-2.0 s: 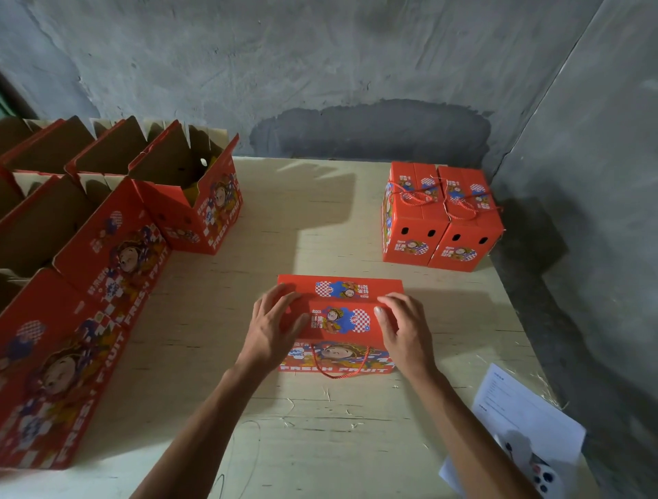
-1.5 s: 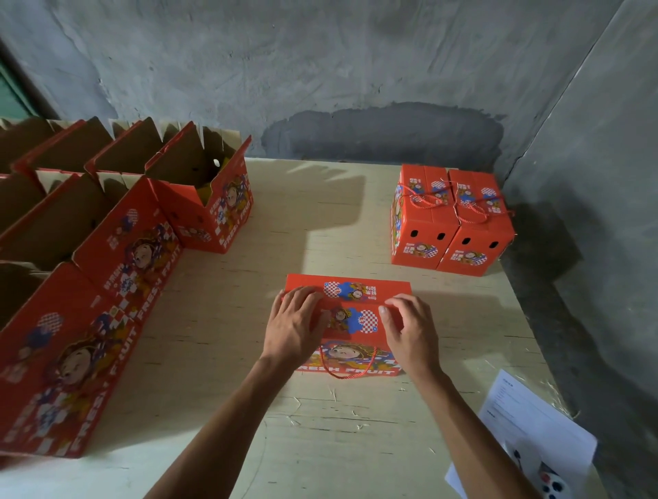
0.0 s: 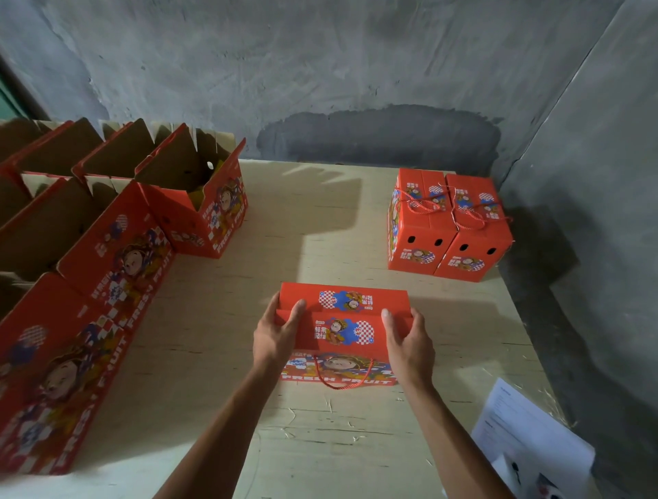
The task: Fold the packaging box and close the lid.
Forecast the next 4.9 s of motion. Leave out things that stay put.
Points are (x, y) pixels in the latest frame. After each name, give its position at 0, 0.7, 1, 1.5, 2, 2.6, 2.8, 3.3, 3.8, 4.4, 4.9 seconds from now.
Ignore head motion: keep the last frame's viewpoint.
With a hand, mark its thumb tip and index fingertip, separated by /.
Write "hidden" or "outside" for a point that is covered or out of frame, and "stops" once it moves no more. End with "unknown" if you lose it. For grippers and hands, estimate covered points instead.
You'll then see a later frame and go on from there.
red fruit gift box with rope handles: (342, 333) (343, 334) (342, 334) (342, 334) (343, 334) (329, 346) (324, 347) (325, 347) (325, 353) (322, 345) (316, 245)
left hand: (301, 301)/(287, 290) (304, 302)/(287, 292) (303, 301)/(287, 288) (292, 300)/(285, 288) (290, 317)/(267, 327) (289, 313)/(300, 320) (283, 310)/(287, 333) (279, 326)/(277, 353) (295, 282)/(316, 286) (285, 295)/(290, 281) (326, 284)/(286, 223)
right hand: (390, 311)/(409, 308) (388, 314)/(404, 312) (387, 312)/(402, 310) (396, 314)/(408, 310) (397, 315)/(408, 318) (377, 359)/(378, 383) (369, 359)/(382, 400) (347, 331)/(350, 329) (321, 275)/(295, 299) (305, 260)/(298, 275) (311, 172)/(304, 187)

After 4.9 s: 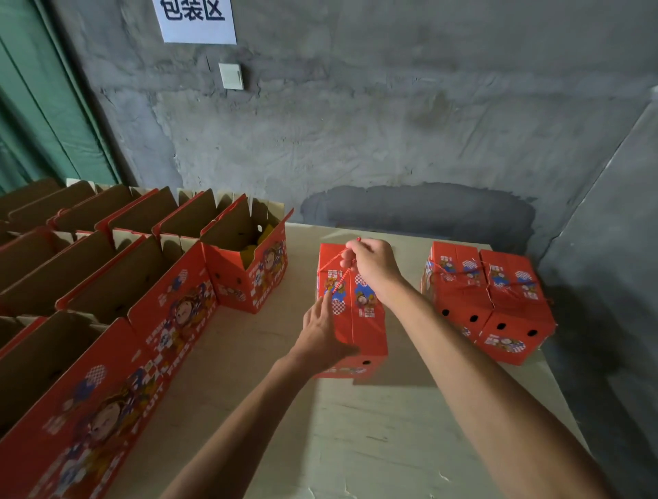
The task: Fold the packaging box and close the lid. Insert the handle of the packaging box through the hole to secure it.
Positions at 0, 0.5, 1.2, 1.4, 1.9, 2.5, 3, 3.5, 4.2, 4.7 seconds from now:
red fruit gift box with rope handles: (352, 311) (384, 285) (410, 277) (410, 278) (407, 282) stops
red fruit gift box with rope handles: (246, 257) (246, 257) (246, 257) (246, 257) (246, 257) (245, 240) (246, 246) (270, 278) (302, 341) (337, 391)
left hand: (360, 352)/(326, 289) (374, 310)/(365, 257) (394, 290)/(393, 264) (391, 290)/(392, 268) (370, 260)/(370, 252) (271, 251)/(267, 235) (266, 251)/(265, 249) (259, 294)/(273, 283) (260, 362)/(276, 357) (285, 410)/(296, 401)
right hand: (354, 247)/(346, 260) (385, 224)/(379, 229) (428, 224)/(420, 226) (428, 228)/(423, 229) (395, 222)/(396, 227) (265, 238)/(265, 233) (272, 236)/(266, 238) (291, 265)/(288, 258) (319, 349)/(340, 350) (352, 412)/(377, 420)

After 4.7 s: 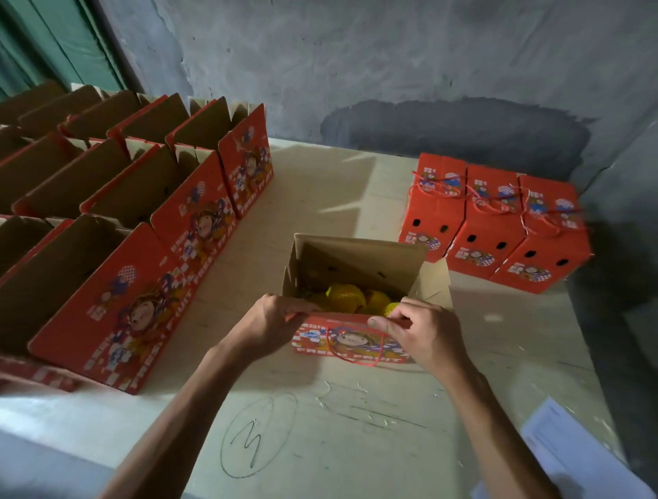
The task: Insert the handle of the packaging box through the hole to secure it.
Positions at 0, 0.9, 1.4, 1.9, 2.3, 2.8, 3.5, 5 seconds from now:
red fruit gift box with rope handles: (357, 302) (374, 338) (376, 339) (372, 348) (373, 345) (374, 339) (374, 351) (371, 344)
left hand: (306, 315)/(317, 308) (267, 293)/(283, 284) (313, 310)/(322, 289) (315, 330)/(336, 313) (318, 328)/(335, 316) (304, 274)/(304, 266) (324, 312)/(316, 292) (326, 315)/(321, 301)
right hand: (373, 319)/(396, 329) (487, 341)/(490, 315) (462, 337)/(445, 316) (422, 354)/(405, 335) (429, 347)/(418, 340) (455, 299)/(452, 292) (444, 335)/(446, 319) (423, 344)/(429, 321)

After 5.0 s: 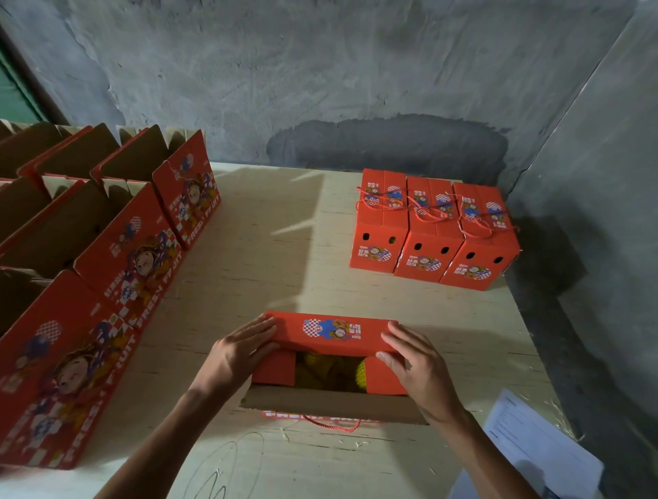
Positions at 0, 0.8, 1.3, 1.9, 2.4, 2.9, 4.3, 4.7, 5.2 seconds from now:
left hand: (279, 345)/(274, 331) (283, 339)/(278, 324) (288, 339)/(286, 327) (299, 348)/(298, 333) (294, 347)/(295, 337) (270, 342)/(280, 357) (303, 389)/(287, 339) (312, 403)/(292, 347) (294, 351)/(295, 353)
right hand: (381, 359)/(384, 334) (385, 349)/(386, 335) (386, 348)/(383, 338) (381, 351)/(378, 342) (379, 353)/(377, 345) (381, 350)/(378, 343) (386, 363)/(389, 344) (386, 360)/(384, 359) (387, 357)/(381, 364)

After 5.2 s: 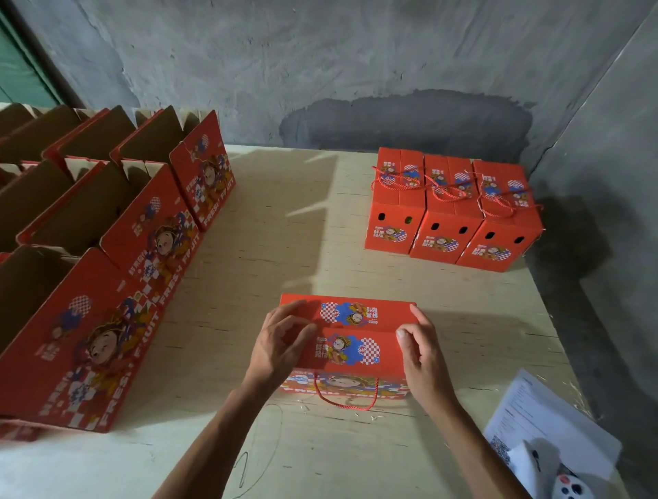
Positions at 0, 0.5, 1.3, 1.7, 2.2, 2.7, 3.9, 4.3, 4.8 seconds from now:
left hand: (312, 326)/(312, 329) (311, 326)/(299, 327) (310, 323)/(298, 306) (315, 326)/(296, 309) (307, 327)/(291, 316) (291, 330)/(289, 323) (313, 332)/(313, 330) (309, 332)/(316, 328) (319, 326)/(314, 332)
right hand: (404, 334)/(398, 341) (397, 330)/(400, 342) (387, 328)/(392, 338) (390, 331)/(390, 341) (391, 333)/(409, 321) (402, 332)/(407, 340) (398, 342)/(395, 346) (397, 341)/(388, 343) (391, 341)/(389, 343)

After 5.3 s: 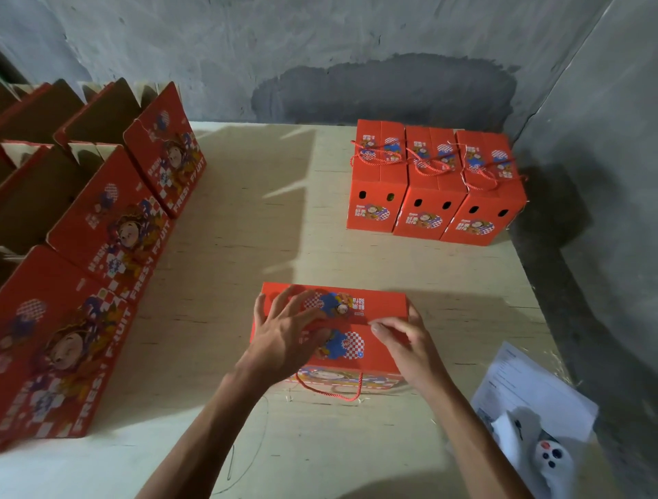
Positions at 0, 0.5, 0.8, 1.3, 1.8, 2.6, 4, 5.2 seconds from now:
red fruit gift box with rope handles: (333, 337) (333, 338) (333, 338) (332, 338) (332, 339) (329, 331) (349, 353) (543, 285)
left hand: (325, 327)/(327, 318) (294, 317)/(267, 297) (288, 316)/(280, 304) (288, 314)/(273, 298) (274, 314)/(270, 299) (299, 312)/(284, 307) (324, 316)/(334, 296) (522, 326)/(503, 255)
right hand: (375, 327)/(371, 328) (386, 323)/(404, 301) (390, 323)/(392, 313) (386, 325)/(391, 314) (398, 322)/(396, 313) (394, 315)/(405, 325) (349, 258)/(349, 279) (556, 210)/(552, 223)

